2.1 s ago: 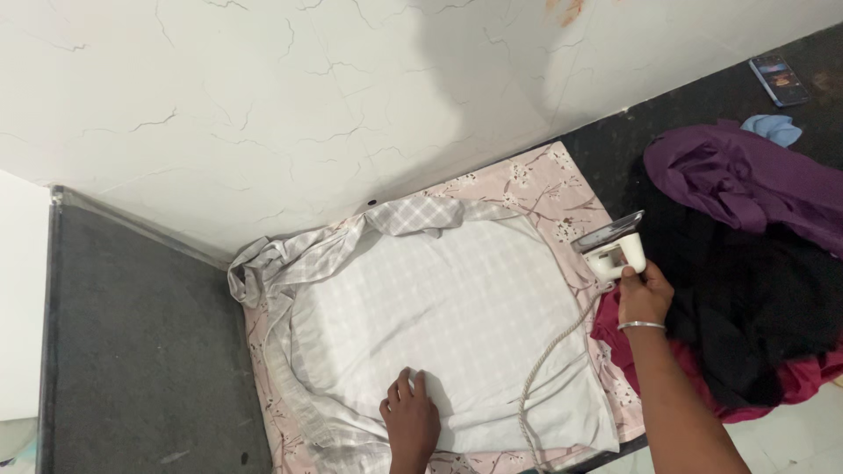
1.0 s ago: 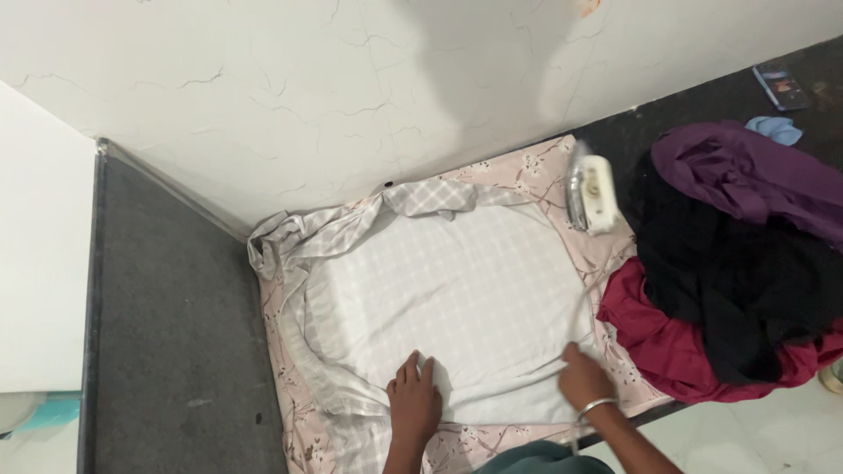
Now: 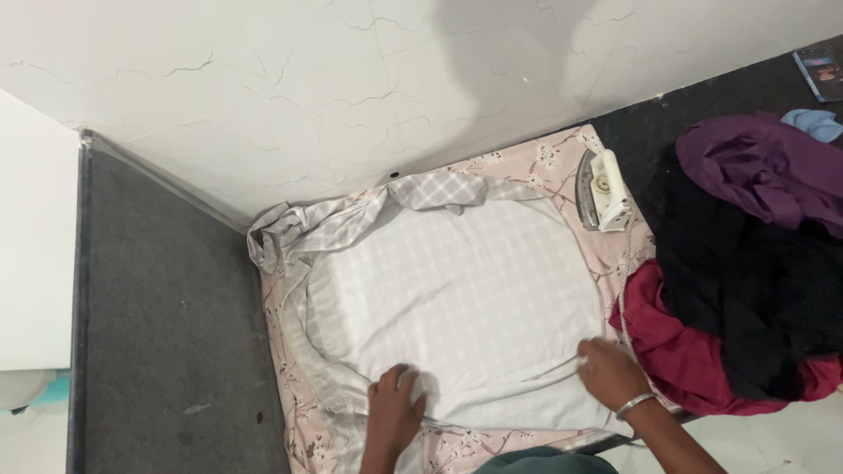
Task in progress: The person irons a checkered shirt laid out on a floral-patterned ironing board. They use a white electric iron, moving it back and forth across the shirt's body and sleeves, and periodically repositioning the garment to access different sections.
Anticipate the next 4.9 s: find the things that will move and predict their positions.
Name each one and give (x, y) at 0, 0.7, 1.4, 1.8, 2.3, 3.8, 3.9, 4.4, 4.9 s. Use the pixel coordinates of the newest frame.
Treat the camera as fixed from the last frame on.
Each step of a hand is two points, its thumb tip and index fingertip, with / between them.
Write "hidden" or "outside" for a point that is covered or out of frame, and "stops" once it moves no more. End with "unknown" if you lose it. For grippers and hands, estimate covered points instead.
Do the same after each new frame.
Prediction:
white electric iron: (602, 191) (602, 191) (602, 191) (602, 186) (626, 177) (626, 206) stops
left hand: (424, 398)/(416, 373) (345, 391)/(347, 381) (350, 359)/(347, 357) (352, 352)/(350, 350) (356, 355)/(351, 350) (356, 358)/(351, 350) (355, 359)/(351, 352) (354, 360)/(349, 352) (353, 364)/(343, 359)
right hand: (579, 366)/(582, 353) (617, 352)/(616, 338) (642, 186)/(653, 184) (606, 181)/(634, 172) (626, 196)/(630, 189) (620, 238)/(636, 226) (620, 239)/(637, 226) (630, 246)/(646, 238) (581, 308)/(602, 292)

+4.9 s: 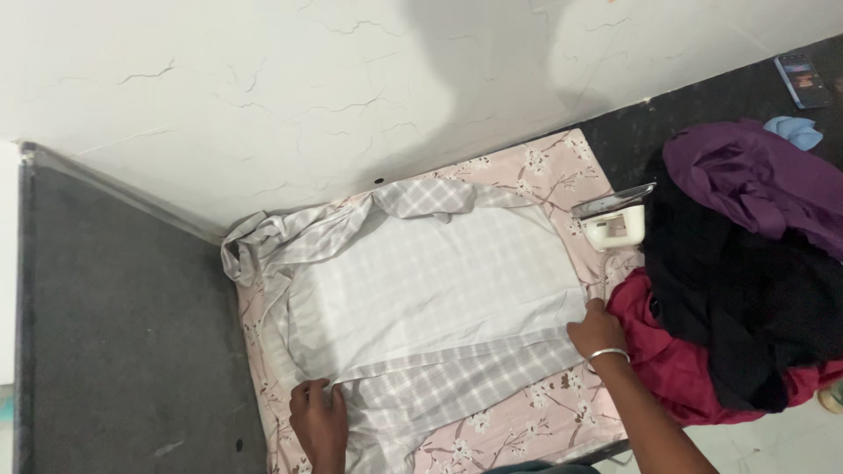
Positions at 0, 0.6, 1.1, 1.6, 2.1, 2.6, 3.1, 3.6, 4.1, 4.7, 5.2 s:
left hand: (335, 388)/(325, 383) (303, 392)/(295, 385) (303, 345)/(296, 346) (300, 416)/(283, 426) (319, 435)/(302, 461) (333, 449)/(320, 465) (324, 459)/(304, 470) (450, 385)/(439, 350) (392, 364)/(361, 341) (376, 316)/(375, 304) (375, 313)/(374, 307)
right hand: (570, 323)/(591, 305) (585, 299)/(592, 295) (575, 252)/(575, 252) (590, 298)/(594, 291) (599, 350)/(611, 350) (600, 347)/(601, 344) (598, 351)/(608, 346) (460, 389)/(452, 351) (539, 306)/(547, 270) (539, 251)/(529, 241) (538, 254)/(541, 245)

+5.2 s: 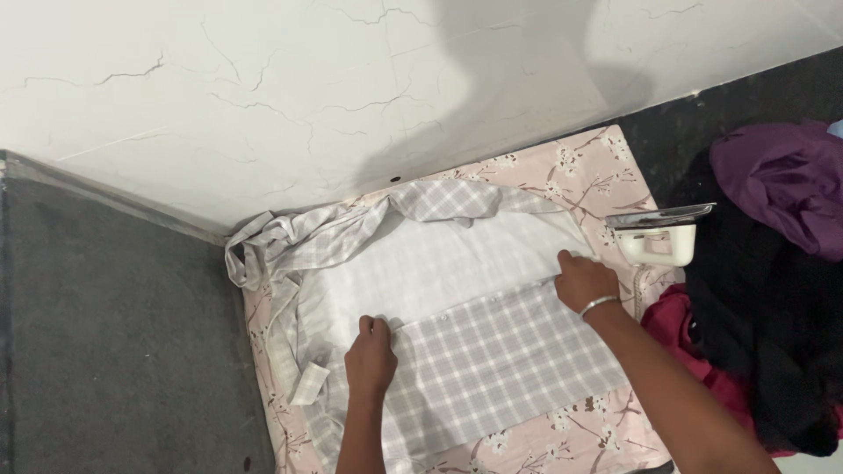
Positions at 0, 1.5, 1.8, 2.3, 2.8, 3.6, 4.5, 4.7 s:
white electric iron: (657, 234) (657, 234) (657, 234) (657, 234) (656, 229) (667, 265) (583, 337) (579, 336)
left hand: (385, 335)/(385, 328) (376, 380)/(333, 364) (369, 378)/(327, 364) (422, 409)/(385, 381) (444, 407)/(394, 386) (442, 406)/(394, 384) outside outside
right hand: (564, 276)/(567, 265) (537, 333)/(552, 299) (558, 322)/(575, 288) (652, 309)/(667, 297) (658, 247)/(675, 238) (669, 263)/(688, 264) (579, 321)/(596, 323) (575, 322)/(592, 322)

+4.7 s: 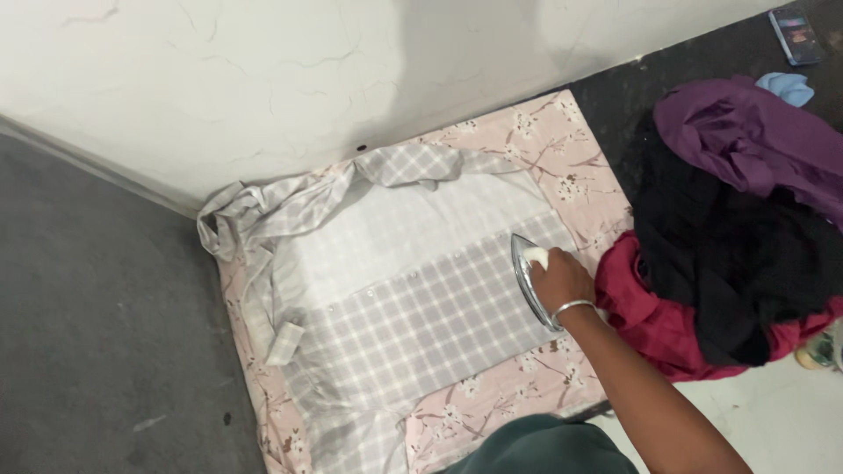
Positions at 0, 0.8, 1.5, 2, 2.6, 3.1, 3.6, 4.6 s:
white electric iron: (537, 279) (540, 278) (556, 253) (567, 272) (565, 256) (570, 263) (562, 273) (548, 286)
left hand: (496, 399)/(574, 419) (464, 331)/(428, 292) (466, 356)/(428, 294) (466, 354)/(428, 293) (467, 356)/(429, 294) (473, 357)/(434, 294) (473, 346)/(433, 292) (469, 348)/(429, 293)
right hand: (533, 265)/(549, 265) (534, 264)/(549, 269) (554, 234)/(570, 239) (565, 254)/(580, 261) (561, 238)/(574, 243) (564, 247)/(576, 252) (553, 258)/(567, 265) (542, 273)/(558, 277)

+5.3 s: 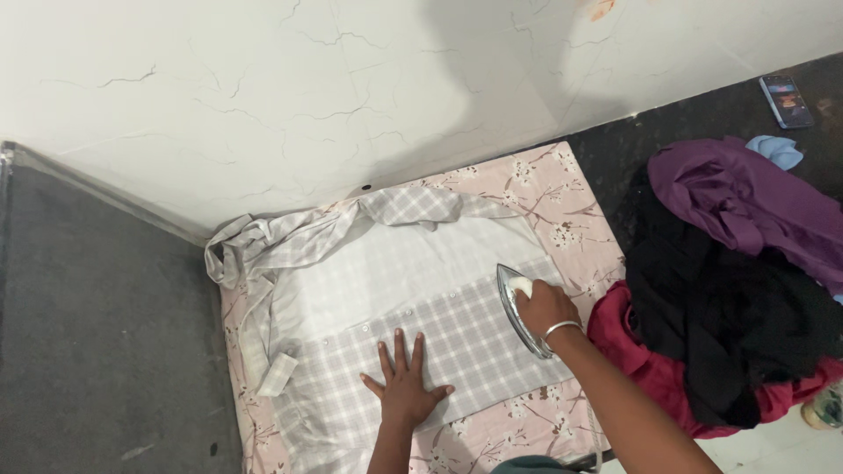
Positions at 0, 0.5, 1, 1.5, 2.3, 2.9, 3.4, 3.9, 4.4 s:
white electric iron: (524, 308) (537, 342) (504, 368) (479, 389) (508, 376) (489, 342) (490, 315) (494, 321) (499, 346)
left hand: (455, 393)/(419, 336) (445, 401)/(405, 343) (388, 401)/(349, 372) stops
right hand: (518, 293)/(532, 298) (530, 327)/(546, 335) (491, 369)/(511, 368) (456, 398)/(484, 402) (491, 381)/(507, 374) (482, 314)/(503, 336) (486, 277)/(504, 302) (487, 287)/(505, 309) (487, 320)/(510, 335)

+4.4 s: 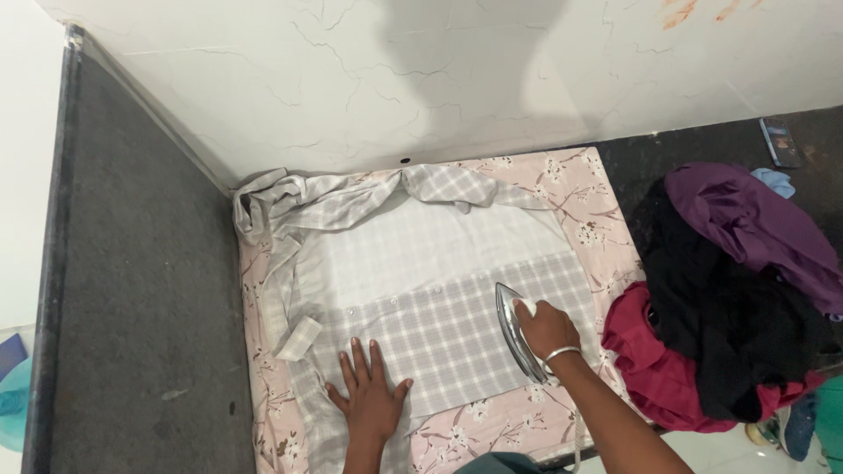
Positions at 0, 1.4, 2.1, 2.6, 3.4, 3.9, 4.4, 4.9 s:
white electric iron: (524, 330) (548, 328) (509, 349) (485, 327) (479, 330) (481, 348) (475, 327) (474, 329)
right hand: (517, 303)/(533, 322) (545, 304)/(561, 316) (499, 329)/(516, 339) (476, 303)/(493, 316) (468, 307)/(487, 319) (469, 326)/(491, 338) (464, 304)/(482, 321) (461, 308)/(482, 320)

